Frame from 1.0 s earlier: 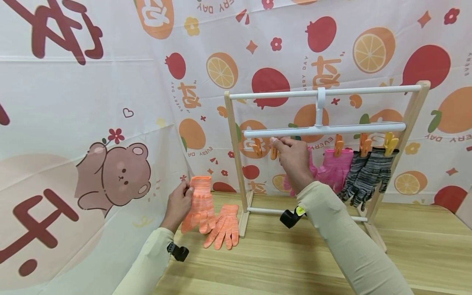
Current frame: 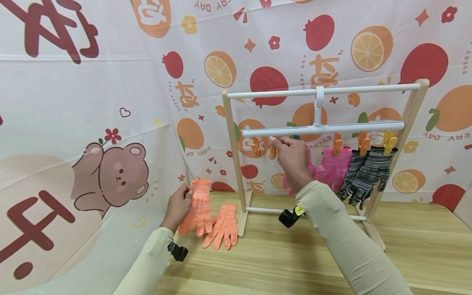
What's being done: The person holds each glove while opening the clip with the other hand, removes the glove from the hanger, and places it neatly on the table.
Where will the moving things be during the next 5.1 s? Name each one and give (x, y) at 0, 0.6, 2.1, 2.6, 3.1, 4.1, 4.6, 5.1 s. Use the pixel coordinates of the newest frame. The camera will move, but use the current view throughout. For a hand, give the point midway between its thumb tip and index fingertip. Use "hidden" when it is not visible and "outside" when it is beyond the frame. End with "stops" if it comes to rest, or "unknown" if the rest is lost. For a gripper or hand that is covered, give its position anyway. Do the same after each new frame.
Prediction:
orange knit glove: (199, 208) (199, 211) (203, 212) (204, 213) (205, 213) (205, 213) (203, 217) (202, 218)
left hand: (179, 192) (180, 194) (186, 197) (188, 197) (189, 197) (190, 199) (186, 203) (185, 206)

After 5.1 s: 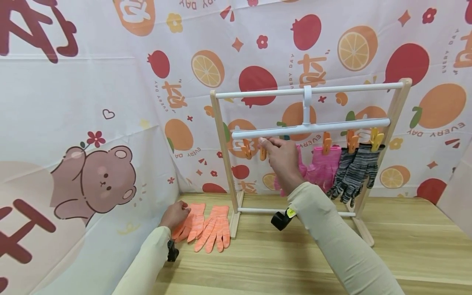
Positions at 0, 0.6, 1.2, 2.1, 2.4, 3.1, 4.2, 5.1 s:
pink knit glove: (301, 168) (301, 168) (301, 168) (301, 168) (301, 168) (301, 168) (279, 169) (279, 173)
left hand: (175, 210) (191, 202) (219, 201) (258, 186) (254, 183) (252, 175) (256, 158) (257, 158)
right hand: (248, 140) (248, 139) (248, 138) (248, 137) (253, 138) (275, 139) (264, 135) (263, 137)

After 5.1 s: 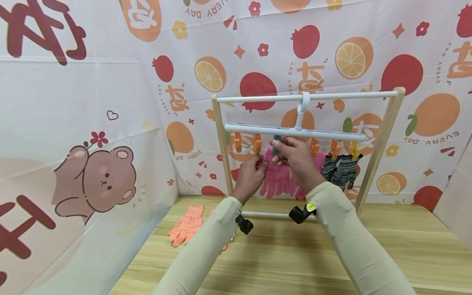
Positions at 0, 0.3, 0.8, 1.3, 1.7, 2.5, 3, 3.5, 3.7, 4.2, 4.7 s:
pink knit glove: (277, 175) (278, 175) (278, 178) (274, 182) (267, 185) (255, 189) (252, 190) (249, 195) (247, 197) (243, 202) (241, 205)
left hand: (256, 161) (258, 163) (259, 166) (257, 170) (252, 172) (240, 177) (238, 178) (234, 182) (232, 184) (229, 189) (227, 190)

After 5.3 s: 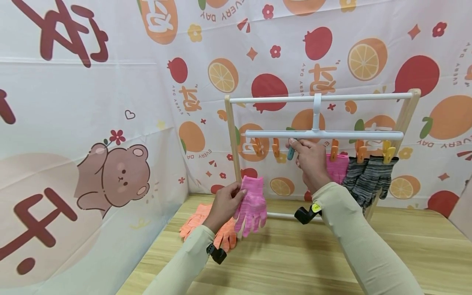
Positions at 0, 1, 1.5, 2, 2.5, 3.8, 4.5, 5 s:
pink knit glove: (251, 205) (248, 209) (246, 210) (241, 215) (237, 220) (245, 233) (245, 244) (242, 248)
left hand: (235, 191) (230, 197) (228, 197) (223, 201) (220, 205) (227, 219) (227, 228) (223, 234)

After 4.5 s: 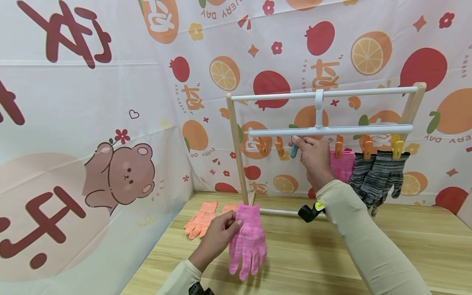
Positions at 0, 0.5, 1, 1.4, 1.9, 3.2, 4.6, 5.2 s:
pink knit glove: (248, 241) (245, 245) (245, 249) (248, 249) (248, 250) (255, 255) (257, 259) (257, 259)
left hand: (230, 226) (227, 231) (227, 234) (230, 234) (229, 235) (237, 235) (242, 226) (249, 225)
right hand: (282, 138) (282, 137) (282, 138) (282, 138) (281, 138) (282, 138) (280, 136) (309, 127)

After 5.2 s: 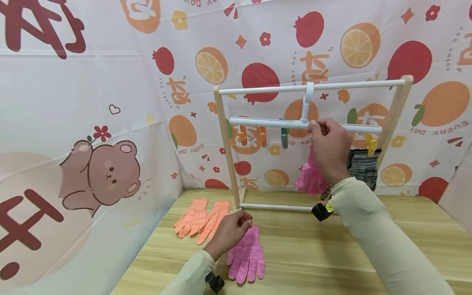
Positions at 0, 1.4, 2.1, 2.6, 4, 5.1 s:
pink knit glove: (310, 175) (310, 175) (305, 168) (303, 169) (290, 184) (282, 189)
left hand: (240, 222) (276, 173) (286, 159) (285, 157) (275, 167) (268, 172)
right hand: (300, 122) (304, 141) (298, 141) (297, 136) stops

